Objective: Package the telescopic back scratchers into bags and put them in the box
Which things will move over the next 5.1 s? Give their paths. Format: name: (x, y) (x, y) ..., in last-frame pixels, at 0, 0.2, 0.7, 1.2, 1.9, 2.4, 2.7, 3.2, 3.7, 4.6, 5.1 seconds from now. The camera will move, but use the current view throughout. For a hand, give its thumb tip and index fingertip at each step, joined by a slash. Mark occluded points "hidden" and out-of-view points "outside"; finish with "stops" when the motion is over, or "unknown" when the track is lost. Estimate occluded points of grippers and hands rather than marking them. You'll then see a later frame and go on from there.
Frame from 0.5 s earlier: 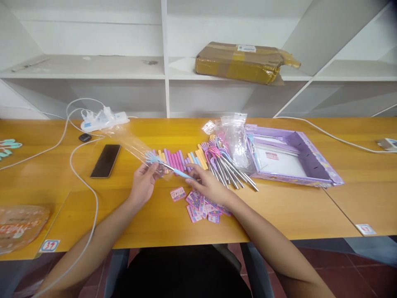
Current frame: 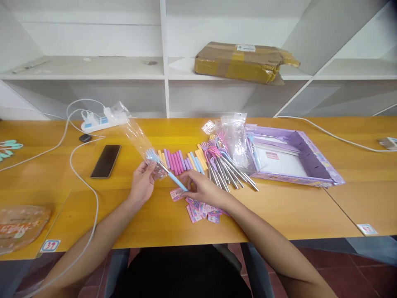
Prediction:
blue telescopic back scratcher: (168, 172) (167, 172) (166, 175) (164, 161) (168, 164) (168, 166) (169, 168) (188, 187) (173, 225) (172, 230) (173, 230)
clear plastic bag: (140, 141) (140, 142) (144, 149) (163, 160) (167, 163) (164, 160) (163, 160) (188, 183) (173, 223) stops
left hand: (157, 163)/(154, 164) (155, 162)/(152, 165) (166, 168)/(168, 171) (178, 182)/(178, 181) (177, 181)/(179, 178) (181, 188)/(179, 181) (181, 188)/(179, 184) (187, 217)/(186, 213) (175, 178)/(175, 171) (168, 171)/(161, 170) (172, 176)/(173, 176)
right hand: (181, 195)/(180, 181) (181, 198)/(180, 184) (180, 203)/(187, 190) (177, 207)/(180, 181) (182, 189)/(184, 189) (182, 185)/(184, 178) (183, 183)/(187, 190) (187, 176)/(188, 176) (183, 193)/(185, 200) (202, 196)/(205, 187) (195, 189)/(203, 187)

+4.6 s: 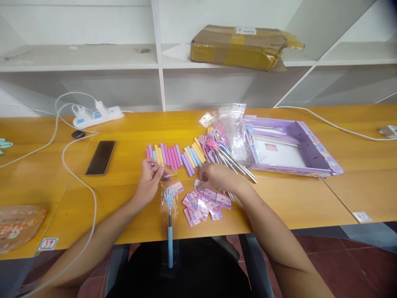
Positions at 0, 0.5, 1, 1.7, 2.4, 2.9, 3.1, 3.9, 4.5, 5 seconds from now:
pink and purple label card: (200, 184) (194, 182) (185, 167) (180, 170) (177, 174) stops
left hand: (164, 167)/(157, 166) (169, 172)/(170, 171) (174, 179)/(178, 167) (170, 180)/(177, 165) (168, 179)/(177, 162) (167, 178)/(177, 162) (171, 180)/(175, 160) (176, 177)/(180, 177) stops
right hand: (200, 190)/(203, 181) (192, 183)/(201, 182) (190, 168)/(192, 164) (188, 171)/(182, 166) (186, 178)/(175, 167) (189, 171)/(178, 168) (188, 170)/(178, 169) (187, 177)/(176, 173) (185, 186)/(174, 187) (189, 184)/(181, 189)

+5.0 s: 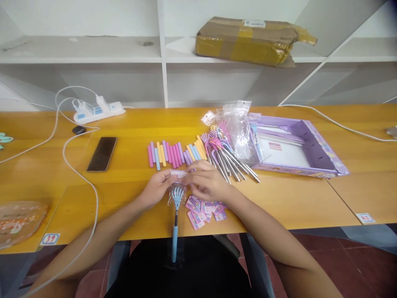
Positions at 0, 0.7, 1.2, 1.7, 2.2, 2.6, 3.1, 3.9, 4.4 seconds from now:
blue telescopic back scratcher: (176, 223) (174, 225) (180, 188) (296, 112) (260, 143) stops
clear plastic bag: (176, 222) (174, 225) (175, 182) (304, 99) (260, 140) stops
pink and purple label card: (178, 174) (175, 194) (148, 154) (337, 51) (255, 114) stops
pink handle grip: (150, 156) (150, 156) (150, 156) (150, 156) (150, 156) (150, 156) (148, 154) (148, 154) (160, 163)
telescopic rod with pink claw: hidden hidden hidden (227, 159) (227, 159) (227, 159) (227, 158) (230, 155) (230, 144)
left hand: (178, 176)/(181, 176) (186, 208)/(186, 200) (160, 161)/(161, 161) (161, 163)/(167, 164) (159, 162)/(164, 164) (147, 155)/(150, 154) (150, 157)/(147, 153) (150, 159)/(148, 162) (160, 164)/(159, 168)
right hand: (192, 183)/(184, 187) (194, 175)/(190, 180) (181, 199)/(182, 193) (287, 126)/(291, 117) (267, 139)/(264, 138) (253, 132)/(248, 134) (225, 145)/(227, 149) (226, 147)/(229, 146) (229, 141)/(232, 140)

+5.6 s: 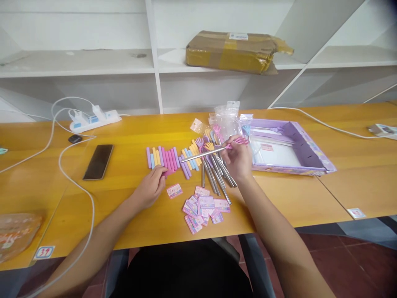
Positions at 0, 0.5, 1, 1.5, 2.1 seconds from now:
telescopic rod with pink claw: (215, 151) (207, 155) (207, 157) (203, 159) (197, 168)
right hand: (230, 142)/(232, 144) (222, 144)/(220, 149) (219, 146)/(218, 151) (212, 153)/(205, 158) (201, 164)/(190, 171)

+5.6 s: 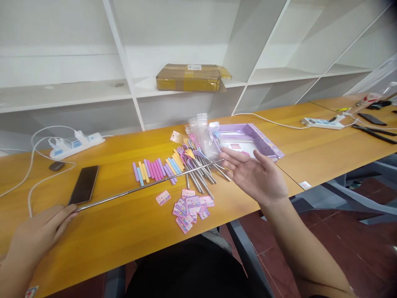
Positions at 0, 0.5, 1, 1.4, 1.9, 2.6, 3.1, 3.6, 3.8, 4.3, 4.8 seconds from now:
pink handle grip: hidden hidden (74, 212) (75, 210) (95, 203) (149, 192) (145, 187) (99, 201) (103, 197) (113, 199) (159, 190)
telescopic rod with pink claw: (161, 180) (164, 180) (167, 181) (171, 183) (173, 178) (164, 186) (169, 180) (192, 175) (197, 174) (199, 174) (177, 181)
left hand: (72, 214)/(73, 211) (74, 213)/(76, 210) (75, 214)/(76, 211) (78, 212)/(82, 207) (92, 207)/(103, 199) (149, 196)/(151, 193) (142, 192)/(145, 186) (100, 202)/(101, 202) (100, 201)/(102, 200) (105, 203)/(109, 202) (153, 194)/(154, 194)
right hand: (254, 149)/(221, 150) (263, 150)/(232, 147) (253, 158)/(257, 150) (257, 162)/(257, 161) (243, 160)/(240, 161) (178, 183)/(172, 184) (194, 176)/(190, 178) (266, 156)/(265, 155) (267, 160)/(267, 157) (265, 157)/(262, 155) (192, 181)/(185, 177)

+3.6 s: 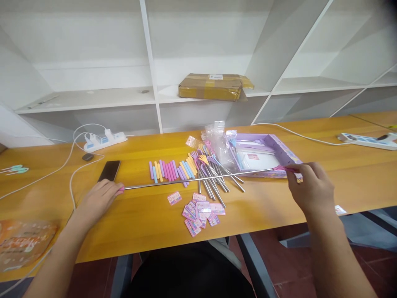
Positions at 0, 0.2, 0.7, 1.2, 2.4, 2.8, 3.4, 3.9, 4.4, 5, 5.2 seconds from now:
pink handle grip: (120, 190) (123, 187) (130, 190) (171, 188) (167, 180) (166, 181) (159, 174) (196, 165) (187, 170) (178, 175) (175, 177)
telescopic rod with pink claw: (205, 178) (210, 178) (212, 178) (190, 182) (175, 163) (172, 163) (157, 157) (199, 149) (173, 175) (167, 177) (155, 170)
clear plastic bag: hidden hidden hidden hidden (243, 156) (244, 146) (140, 165) (148, 171) (137, 165) (154, 175) (143, 168)
left hand: (121, 191)/(121, 190) (121, 190)/(122, 189) (124, 192)/(127, 192) (165, 191)/(166, 192) (169, 181)/(172, 181) (168, 181)/(169, 174) (166, 179)/(168, 186) (158, 173)/(161, 179) (151, 168)/(153, 171) (163, 176)/(166, 177) (148, 167)/(150, 169)
right hand: (288, 169)/(287, 168) (289, 173)/(289, 170) (287, 170)/(283, 168) (205, 184)/(197, 179) (233, 158)/(238, 155) (252, 139)/(253, 139) (176, 169)/(174, 177) (198, 161)/(194, 163) (182, 179)/(178, 176) (179, 183)/(174, 176) (182, 180)/(178, 177)

